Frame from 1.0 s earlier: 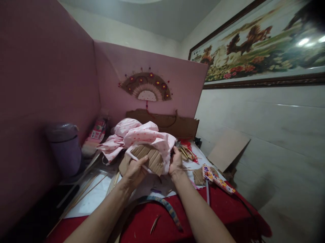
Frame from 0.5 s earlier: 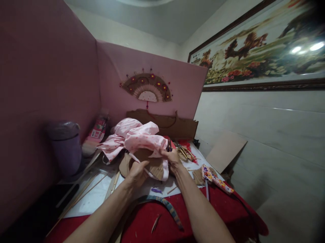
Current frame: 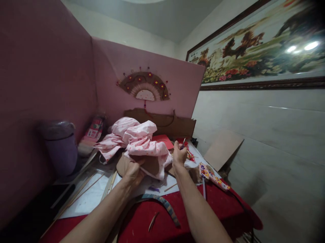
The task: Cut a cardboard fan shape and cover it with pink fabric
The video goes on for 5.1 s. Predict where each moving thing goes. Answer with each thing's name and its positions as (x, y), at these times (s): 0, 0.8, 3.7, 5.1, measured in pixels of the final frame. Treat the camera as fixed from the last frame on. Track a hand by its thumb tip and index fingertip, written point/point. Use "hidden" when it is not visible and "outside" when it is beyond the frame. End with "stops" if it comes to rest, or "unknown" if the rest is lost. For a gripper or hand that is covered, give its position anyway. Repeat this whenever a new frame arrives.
pink patterned fabric: (138, 140) (132, 134) (134, 144) (133, 144)
semicircular cardboard piece: (147, 164) (137, 152) (164, 140) (167, 150)
dark blue thread snips: (182, 144) (142, 115) (179, 145) (159, 147)
left hand: (147, 159)/(143, 152) (138, 151)/(136, 146) (133, 152)/(127, 150) (125, 150)/(127, 148)
right hand: (174, 141)/(175, 145) (139, 118)/(138, 117) (174, 143)/(172, 145) (152, 151)/(154, 151)

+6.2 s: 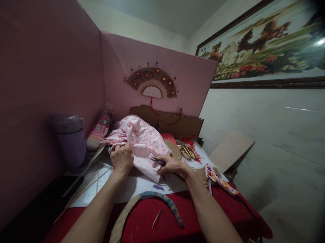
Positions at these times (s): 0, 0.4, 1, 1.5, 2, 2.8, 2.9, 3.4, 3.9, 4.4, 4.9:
semicircular cardboard piece: (174, 150) (174, 150) (174, 150) (174, 150) (174, 150) (174, 150) (174, 150) (174, 150) (171, 148) (177, 146) (144, 162)
dark blue thread snips: (158, 161) (166, 148) (162, 151) (161, 152) (171, 145) (159, 158) (158, 158) (155, 161) (175, 147) (184, 143) (156, 153)
left hand: (128, 150)/(129, 148) (135, 146)/(136, 144) (143, 157)/(147, 154) (138, 153)/(140, 151) (133, 147)/(133, 138) (144, 168)/(148, 168) (142, 163)/(147, 163) (134, 154)/(134, 155) (135, 149)/(135, 151) (131, 145)/(131, 147) (120, 138)/(122, 141)
right hand: (158, 174)/(154, 167) (158, 153)/(161, 155) (161, 152)/(159, 154) (156, 153)/(158, 156) (165, 145)/(164, 146) (150, 158)/(150, 164) (151, 159)/(152, 165) (147, 163)/(147, 170) (172, 152)/(175, 149) (181, 143)/(183, 143) (149, 156)/(148, 156)

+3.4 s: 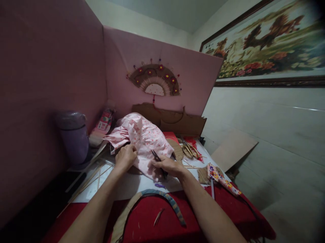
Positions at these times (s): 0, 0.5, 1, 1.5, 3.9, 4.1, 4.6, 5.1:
semicircular cardboard piece: (176, 149) (174, 147) (179, 145) (146, 160) (142, 162) (142, 162) (142, 163) (146, 158)
dark blue thread snips: (157, 159) (177, 145) (186, 142) (158, 151) (150, 164) (151, 163) (152, 162) (154, 160)
left hand: (136, 152)/(136, 153) (137, 147)/(137, 149) (133, 142)/(133, 144) (122, 135)/(124, 138) (131, 150)/(127, 155) (128, 151)/(127, 154) (130, 151)/(127, 154) (135, 147)/(135, 149)
right hand: (149, 161)/(149, 167) (174, 150)/(177, 148) (183, 142)/(185, 142) (150, 154)/(150, 153) (148, 166)/(143, 162) (148, 165)/(143, 162) (147, 163)/(144, 163) (149, 161)/(144, 159)

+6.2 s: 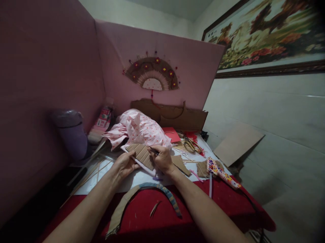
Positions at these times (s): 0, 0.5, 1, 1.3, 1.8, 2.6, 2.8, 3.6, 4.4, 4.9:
dark blue thread snips: (154, 151) (152, 151) (148, 156) (147, 159) (164, 145) (160, 202) (153, 201) (159, 188) (158, 184) (158, 181)
right hand: (150, 152)/(146, 151) (149, 151)/(149, 149) (142, 160)/(141, 153) (141, 162)/(140, 156) (162, 135)/(159, 144) (159, 183)/(149, 192) (155, 183)/(145, 189) (159, 171)/(150, 178) (158, 169)/(151, 177) (158, 170)/(153, 176)

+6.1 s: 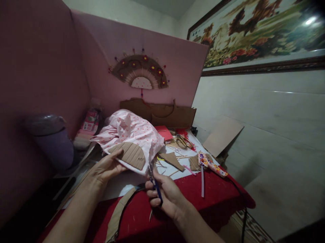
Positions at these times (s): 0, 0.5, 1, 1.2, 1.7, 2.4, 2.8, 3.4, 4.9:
dark blue thread snips: (155, 184) (154, 178) (154, 178) (154, 175) (155, 173) (154, 171) (154, 172) (156, 176) (164, 161)
right hand: (152, 167)/(149, 177) (151, 164)/(150, 173) (150, 164)/(150, 174) (151, 163)/(150, 172) (151, 162)/(149, 170) (151, 162)/(150, 170) (150, 160)/(150, 169) (154, 163)/(151, 172) (155, 158)/(157, 166)

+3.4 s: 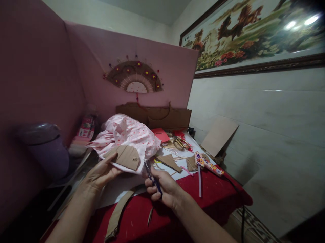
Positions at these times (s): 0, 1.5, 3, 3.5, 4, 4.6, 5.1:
semicircular cardboard piece: (126, 157) (126, 157) (132, 162) (131, 162) stops
dark blue thread snips: (153, 179) (160, 164) (156, 160) (156, 161) (155, 161) (159, 193) (155, 185)
left hand: (119, 154)/(122, 148) (118, 154)/(121, 148) (130, 157)/(132, 154) (129, 158)/(131, 153) unknown
right hand: (151, 166)/(148, 176) (150, 162)/(153, 169) (144, 167)/(149, 166) unknown

